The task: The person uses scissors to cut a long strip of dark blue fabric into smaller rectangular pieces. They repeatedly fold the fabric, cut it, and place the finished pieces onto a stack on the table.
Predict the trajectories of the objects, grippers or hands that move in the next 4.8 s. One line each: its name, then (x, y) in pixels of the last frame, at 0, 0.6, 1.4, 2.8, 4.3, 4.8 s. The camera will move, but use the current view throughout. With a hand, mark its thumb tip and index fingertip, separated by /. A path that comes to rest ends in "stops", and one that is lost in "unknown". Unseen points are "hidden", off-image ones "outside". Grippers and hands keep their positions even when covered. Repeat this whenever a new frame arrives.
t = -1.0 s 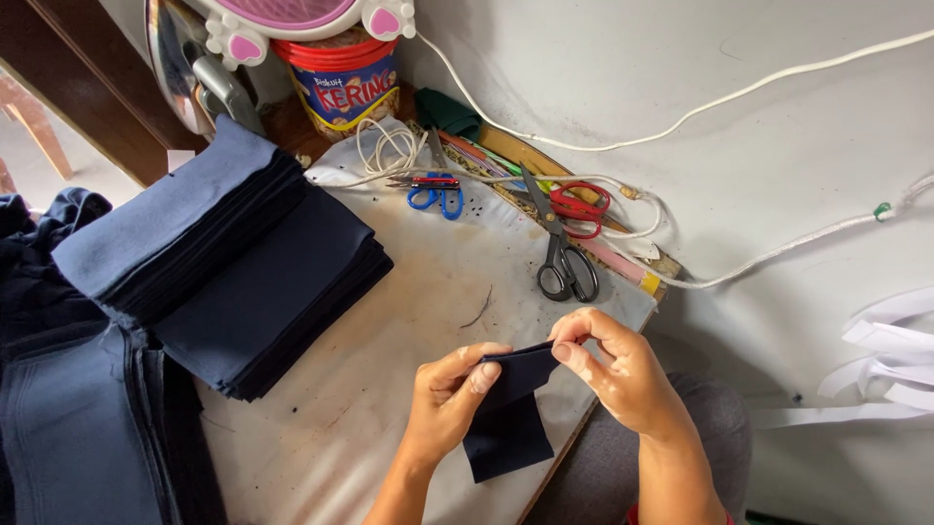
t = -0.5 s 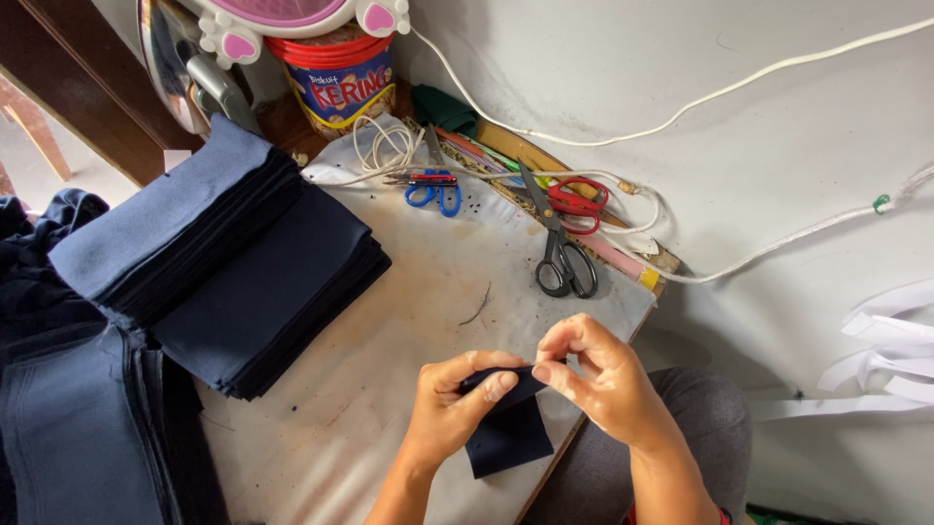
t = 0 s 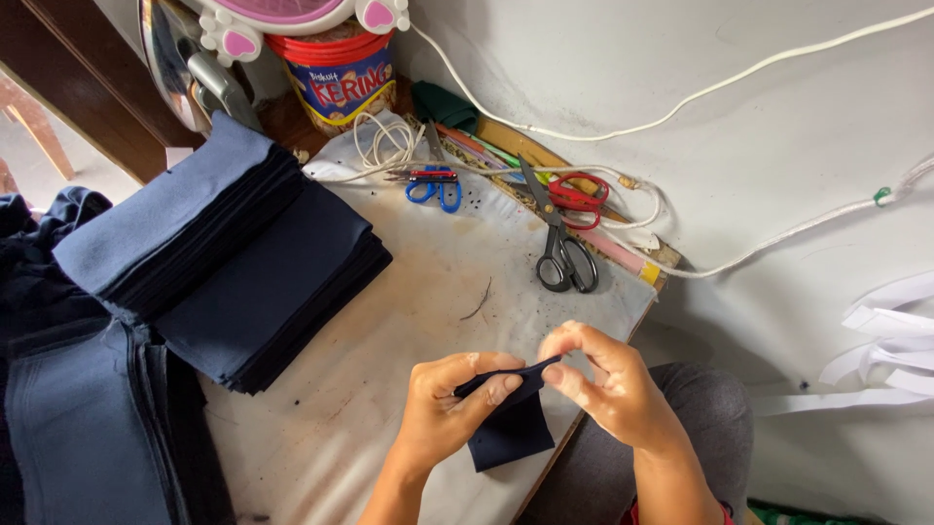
folded dark blue fabric piece: (509, 413) (466, 345) (465, 343) (453, 338) stops
large black scissors: (556, 233) (556, 233) (556, 233) (556, 233) (594, 383) (589, 406)
left hand: (515, 380)/(518, 367) (373, 314)/(374, 308) (385, 318)/(381, 310) (522, 349)/(526, 320) (531, 363)/(534, 356) (527, 366)/(528, 365)
right hand: (543, 373)/(538, 364) (536, 354)/(539, 340) (538, 330)/(545, 328) (541, 345)/(551, 335) (594, 417)/(606, 425) (592, 503)/(622, 447)

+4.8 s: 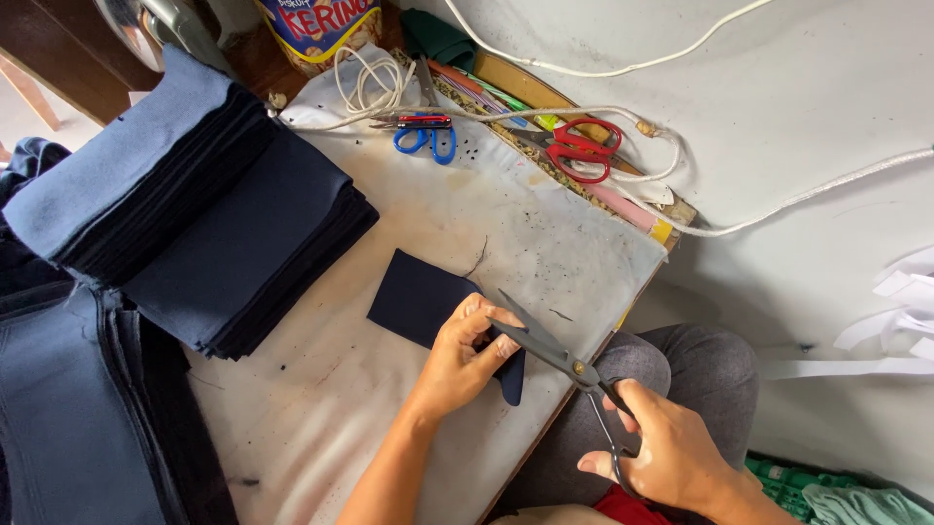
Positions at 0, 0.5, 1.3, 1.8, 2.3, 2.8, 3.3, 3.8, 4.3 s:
folded dark blue fabric piece: (436, 306) (436, 307) (438, 308) (427, 305) (460, 296) (238, 236) (230, 240) stops
large black scissors: (584, 376) (583, 378) (594, 364) (535, 210) stops
long dark blue fabric strip: (61, 416) (61, 416) (61, 416) (61, 416) (61, 416) (61, 416) (61, 416) (61, 416) outside
left hand: (518, 336)/(519, 334) (516, 340)/(519, 333) (517, 332)/(518, 337) (496, 316)/(499, 309) (402, 363)/(400, 333) (159, 308)/(139, 299) (194, 291)/(201, 283) (321, 265)/(313, 252) (323, 262)/(310, 251)
right hand: (583, 469)/(617, 414) (580, 462)/(621, 417) (590, 414)/(626, 423) (545, 299)/(547, 275) (495, 237)/(488, 209) (309, 141)/(311, 142) (266, 169)/(241, 148) (107, 475)/(110, 470) (81, 521)/(96, 511)

